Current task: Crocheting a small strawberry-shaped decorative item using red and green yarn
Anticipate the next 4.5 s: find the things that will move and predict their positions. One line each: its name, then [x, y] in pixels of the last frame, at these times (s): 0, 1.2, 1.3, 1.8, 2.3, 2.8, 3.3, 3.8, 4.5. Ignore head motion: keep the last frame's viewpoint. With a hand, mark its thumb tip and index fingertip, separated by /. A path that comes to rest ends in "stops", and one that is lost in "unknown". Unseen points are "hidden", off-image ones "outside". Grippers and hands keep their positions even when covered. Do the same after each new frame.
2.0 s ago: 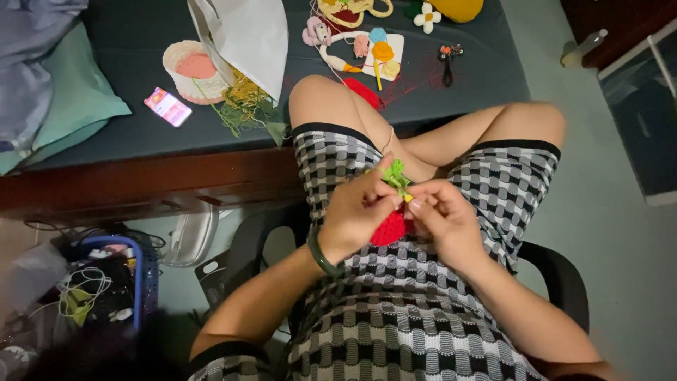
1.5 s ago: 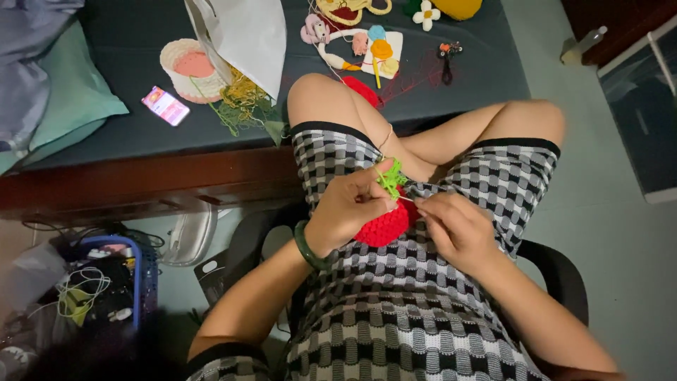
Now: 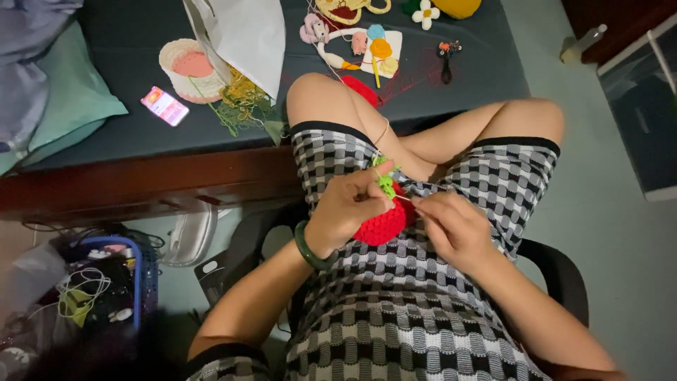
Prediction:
yellow-handled crochet hook: [419, 204] [416, 203] [418, 206] [417, 212] [407, 207] [414, 202] [419, 207] [407, 182] [402, 192]
left hand: [392, 202]/[397, 185] [385, 201]/[388, 200] [385, 203]/[386, 205] [389, 205]/[394, 209] [391, 200]/[390, 201] [383, 202]/[390, 199] [385, 202]/[397, 184] [356, 183]/[370, 166] [370, 178]/[370, 182]
right hand: [423, 211]/[415, 206] [409, 208]/[408, 195] [411, 209]/[409, 198] [419, 214]/[409, 202] [413, 207]/[398, 196] [410, 207]/[408, 194] [421, 213]/[414, 208] [411, 182]/[396, 160] [409, 198]/[393, 177]

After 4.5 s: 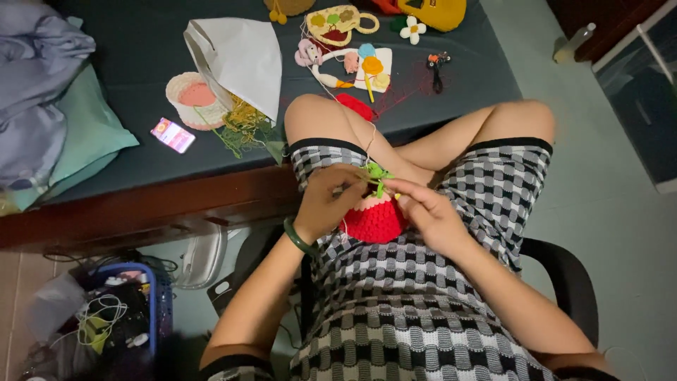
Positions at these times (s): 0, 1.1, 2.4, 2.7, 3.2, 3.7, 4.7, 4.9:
red and green crocheted strawberry: [374, 214] [374, 209] [386, 217] [395, 221] [401, 229] [410, 232] [373, 199] [374, 200]
yellow-handled crochet hook: [399, 197] [378, 240] [387, 271] [385, 274] [391, 286] [403, 292] [342, 213] [339, 217]
left hand: [367, 186]/[367, 189] [355, 201]/[356, 201] [385, 240]/[378, 245] [378, 240]/[368, 246] [390, 261]/[379, 263] [409, 269]/[397, 268] [346, 184]/[351, 173] [342, 189]/[345, 185]
right hand: [406, 202]/[389, 183] [401, 170]/[397, 170] [403, 220]/[398, 195] [433, 191]/[419, 185] [425, 233]/[422, 239] [443, 208]/[415, 215] [395, 210]/[385, 190] [404, 183]/[390, 193]

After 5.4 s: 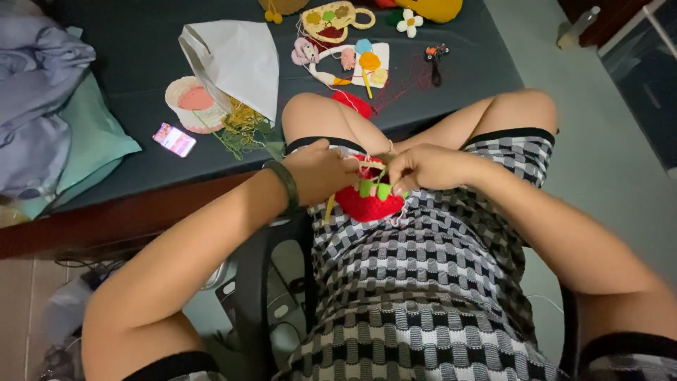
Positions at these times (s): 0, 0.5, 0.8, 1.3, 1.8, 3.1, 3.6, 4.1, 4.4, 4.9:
red and green crocheted strawberry: [370, 193] [368, 186] [361, 184] [372, 186] [369, 184] [368, 199] [377, 197] [370, 195] [374, 189] [384, 211]
yellow-handled crochet hook: [330, 206] [334, 201] [322, 195] [318, 203] hidden [330, 230] [340, 240] [380, 230] [412, 186] [409, 199]
left hand: [339, 182]/[346, 180] [342, 173]/[348, 170] [335, 169]/[337, 168] [340, 181]/[346, 171] [343, 178]/[349, 179] [339, 203]/[335, 194] [339, 187]/[338, 187] [368, 188]/[359, 189] [378, 168]/[366, 180] [378, 192]/[378, 204]
right hand: [394, 193]/[392, 192] [391, 177]/[389, 177] [382, 192]/[383, 180] [380, 161]/[395, 175] [390, 192]/[380, 180] unknown

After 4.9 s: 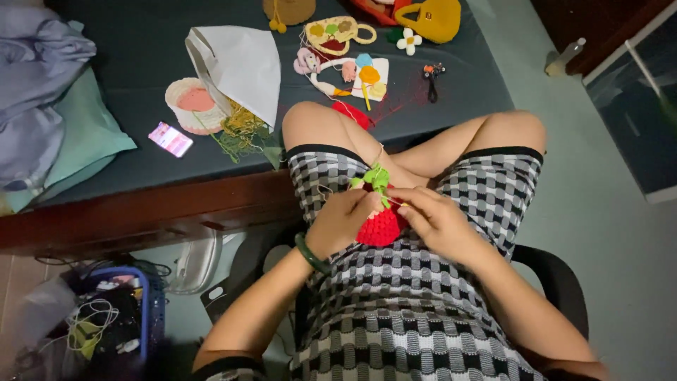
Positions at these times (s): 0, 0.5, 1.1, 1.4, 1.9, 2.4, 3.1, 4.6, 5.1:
red and green crocheted strawberry: [380, 218] [363, 226] [363, 222] [360, 224] [362, 225] [363, 233] stops
yellow-handled crochet hook: [405, 206] [395, 205] [397, 208] [398, 210] [399, 212] [411, 228] [403, 215] hidden hidden
left hand: [375, 198]/[374, 211] [358, 204]/[365, 205] [364, 205]/[367, 205] [353, 197]/[362, 189] [382, 207]/[378, 186] [384, 207]/[381, 190] [382, 212]/[387, 200] [380, 219]/[386, 218] [380, 220]/[384, 220]
right hand: [399, 208]/[385, 192] [397, 212]/[379, 198] [390, 202]/[380, 188] [395, 204]/[386, 191] [396, 206]/[385, 189] [401, 210]/[389, 189] [406, 215]/[392, 202] [411, 223]/[392, 215] [420, 224]/[395, 219]

